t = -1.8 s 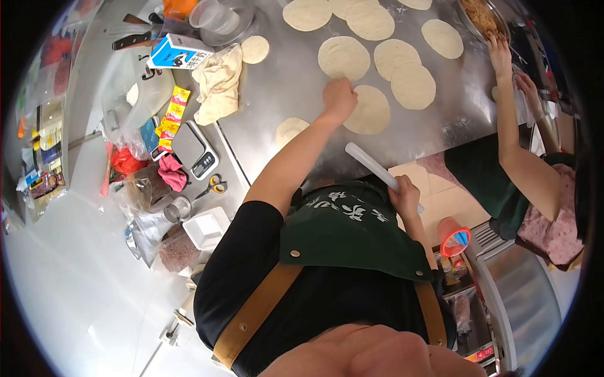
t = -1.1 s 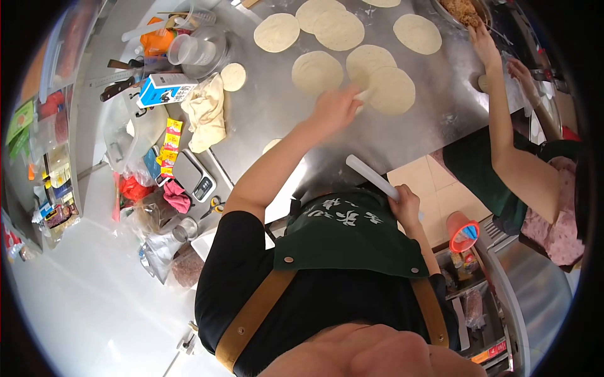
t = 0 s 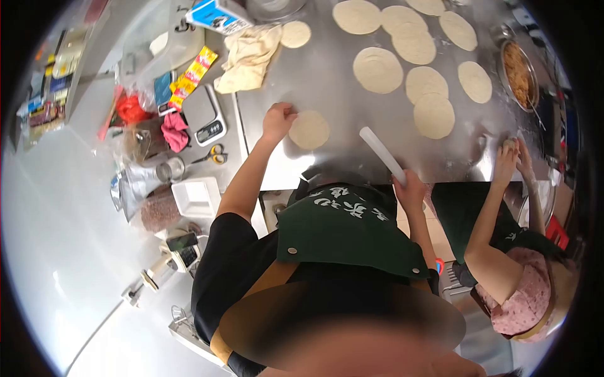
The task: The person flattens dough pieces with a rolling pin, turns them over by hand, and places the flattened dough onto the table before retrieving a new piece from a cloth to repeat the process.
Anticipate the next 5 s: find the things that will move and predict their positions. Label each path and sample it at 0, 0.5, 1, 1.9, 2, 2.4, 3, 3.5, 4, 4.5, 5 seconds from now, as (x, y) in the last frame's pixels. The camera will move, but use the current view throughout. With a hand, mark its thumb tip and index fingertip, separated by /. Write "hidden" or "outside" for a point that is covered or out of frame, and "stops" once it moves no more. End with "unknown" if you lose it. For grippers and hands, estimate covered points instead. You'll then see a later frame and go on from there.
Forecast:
white rolling pin: (393, 166) (351, 164) (339, 154) (327, 137) (327, 139) (332, 149) (322, 140) (323, 140) (329, 151) (320, 140) (316, 140)
flat round dough wrapper: (310, 130) (308, 131) (309, 127) (307, 126) (308, 126) (311, 131) (301, 133) (297, 134) (303, 139) (298, 137) (292, 139)
left hand: (295, 115)/(289, 107) (305, 126)/(299, 120) (308, 129)/(304, 120) (308, 125)/(305, 114) (308, 122)/(306, 112) (312, 128)/(312, 120) (296, 133)/(295, 125) (298, 128)/(298, 120) (301, 140)/(299, 133) (291, 136)/(292, 134) (294, 125)/(298, 122)
right hand: (395, 177)/(402, 174) (361, 167)/(356, 156) (354, 155)/(346, 147) (323, 117)/(325, 97) (324, 118)/(327, 97) (336, 148)/(335, 128) (326, 145)/(321, 133) (315, 119)/(318, 100) (332, 150)/(328, 133) (326, 144)/(319, 134) (310, 121)/(309, 102)

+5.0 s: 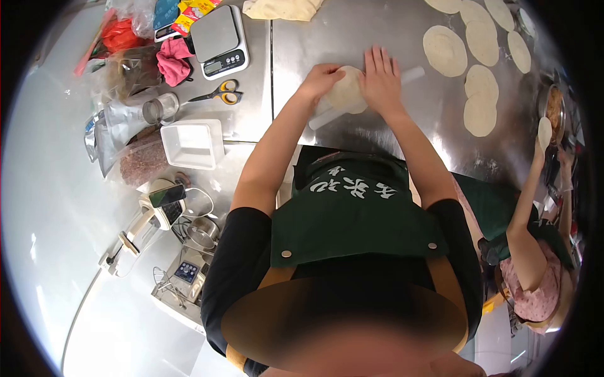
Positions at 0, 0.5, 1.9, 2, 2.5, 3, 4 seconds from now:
white rolling pin: (368, 98) (373, 106) (365, 94) (368, 98) (383, 125) (369, 105) (378, 112)
left hand: (346, 74)/(348, 71) (350, 83)/(347, 77) (345, 81)/(343, 73) (344, 79)/(342, 73) (338, 84)/(340, 78) (341, 82)/(344, 73) (340, 91)/(342, 81)
right hand: (366, 75)/(371, 54) (372, 98)/(375, 77) (358, 64)/(368, 41) (360, 72)/(369, 47) (397, 129)/(394, 117) (376, 90)/(380, 71) (390, 116)/(391, 103)

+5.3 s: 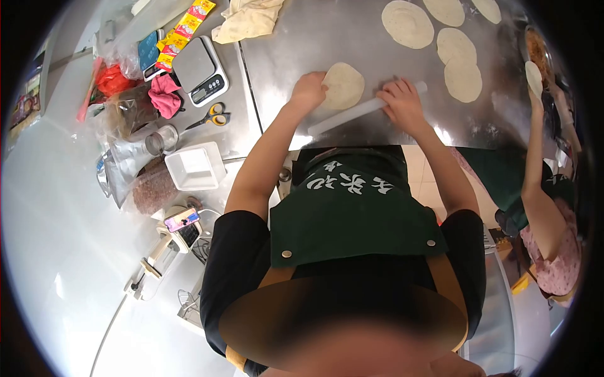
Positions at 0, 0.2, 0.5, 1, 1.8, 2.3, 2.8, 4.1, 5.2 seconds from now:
white rolling pin: (369, 107) (356, 96) (358, 103) (363, 110) (358, 94) (358, 98) (366, 108) (354, 94) (354, 98)
left hand: (325, 88)/(325, 79) (325, 87)/(325, 80) (328, 84)/(328, 76) (337, 85)/(337, 77) (330, 83)/(325, 79) (336, 75)/(332, 71) (340, 86)/(340, 78) (343, 71)/(337, 65) (326, 81)/(326, 76)
right hand: (385, 108)/(382, 97) (370, 95)/(368, 83) (367, 84)/(368, 66) (374, 110)/(371, 89) (362, 78)/(364, 63) (364, 76)/(365, 56) (377, 108)/(375, 87) (357, 70)/(364, 48) (362, 82)/(367, 65)

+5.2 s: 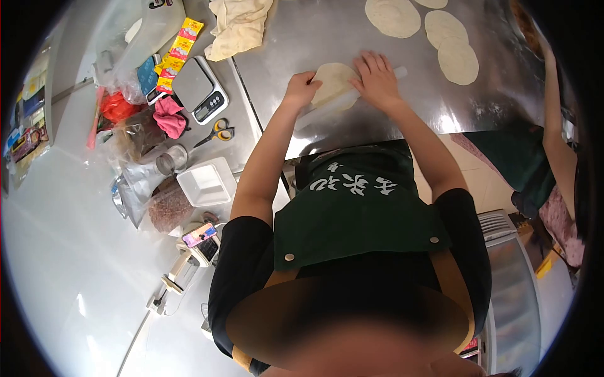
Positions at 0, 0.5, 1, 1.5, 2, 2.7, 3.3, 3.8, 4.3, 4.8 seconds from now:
white rolling pin: (350, 96) (351, 99) (371, 116) (353, 100) (357, 100) (357, 100) (351, 86) (376, 123) (357, 93) (354, 89)
flat round dough wrapper: (334, 87) (336, 87) (339, 85) (335, 84) (337, 84) (338, 87) (340, 89) (347, 85) (342, 84) (339, 84)
left hand: (320, 83)/(320, 79) (330, 81)/(331, 73) (320, 87)/(318, 77) (324, 81)/(321, 72) (328, 80)/(324, 71) (323, 88)/(322, 77) (335, 84)/(332, 76) (331, 87)/(327, 81) (331, 77)/(330, 73) (337, 78)/(333, 71)
right hand: (355, 79)/(357, 62) (355, 84)/(356, 61) (391, 117)/(387, 104) (359, 75)/(364, 58) (363, 88)/(363, 65) (371, 100)/(370, 86) (349, 63)/(350, 42) (401, 125)/(400, 112) (363, 75)/(365, 58) (356, 68)/(359, 46)

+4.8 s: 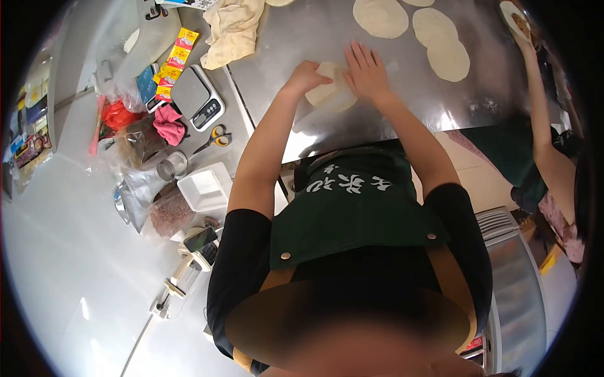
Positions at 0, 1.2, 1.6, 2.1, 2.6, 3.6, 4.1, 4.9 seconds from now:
white rolling pin: (345, 91) (340, 94) (359, 124) (349, 101) (342, 90) (344, 98) (340, 89) (357, 105)
left hand: (329, 81)/(325, 75) (319, 75)/(321, 71) (333, 94)/(332, 85) (312, 90)/(312, 83) (327, 79)/(325, 75) (315, 81)/(316, 76) (324, 66)/(322, 65) (317, 88)/(314, 83)
right hand: (346, 70)/(348, 49) (340, 65)/(341, 43) (378, 122)/(375, 110) (361, 99)/(358, 85) (341, 65)/(341, 44) (350, 81)/(350, 63) (343, 65)/(346, 43) (379, 105)/(375, 93)

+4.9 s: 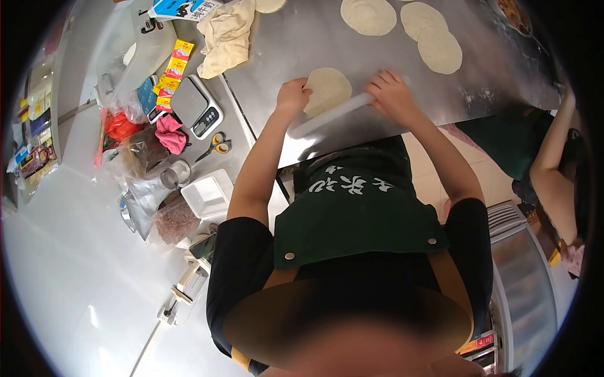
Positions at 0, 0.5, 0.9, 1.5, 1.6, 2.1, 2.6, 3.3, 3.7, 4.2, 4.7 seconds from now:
white rolling pin: (350, 105) (341, 109) (336, 104) (356, 112) (347, 107) (339, 86) (362, 129) (341, 101) (336, 83) (359, 128) (341, 93)
flat round dough wrapper: (327, 92) (325, 92) (324, 93) (329, 93) (327, 93) (328, 94) (340, 97) (329, 90) (329, 91) (333, 90) (330, 85)
left hand: (310, 90)/(308, 86) (311, 85)/(314, 82) (317, 87)/(317, 80) (311, 98)/(310, 88) (311, 98)/(312, 87) (318, 89)/(316, 82) (339, 98)/(333, 89) (320, 81)/(317, 74) (328, 86)/(325, 75) (321, 84)/(319, 78) (317, 73)/(316, 72)
right hand: (373, 103)/(368, 91) (355, 89)/(355, 69) (341, 78)/(337, 55) (380, 104)/(376, 93) (369, 102)/(367, 89) (334, 55)/(337, 34) (386, 125)/(381, 112) (349, 82)/(347, 64) (337, 60)/(338, 39) (388, 124)/(384, 111) (352, 78)/(351, 63)

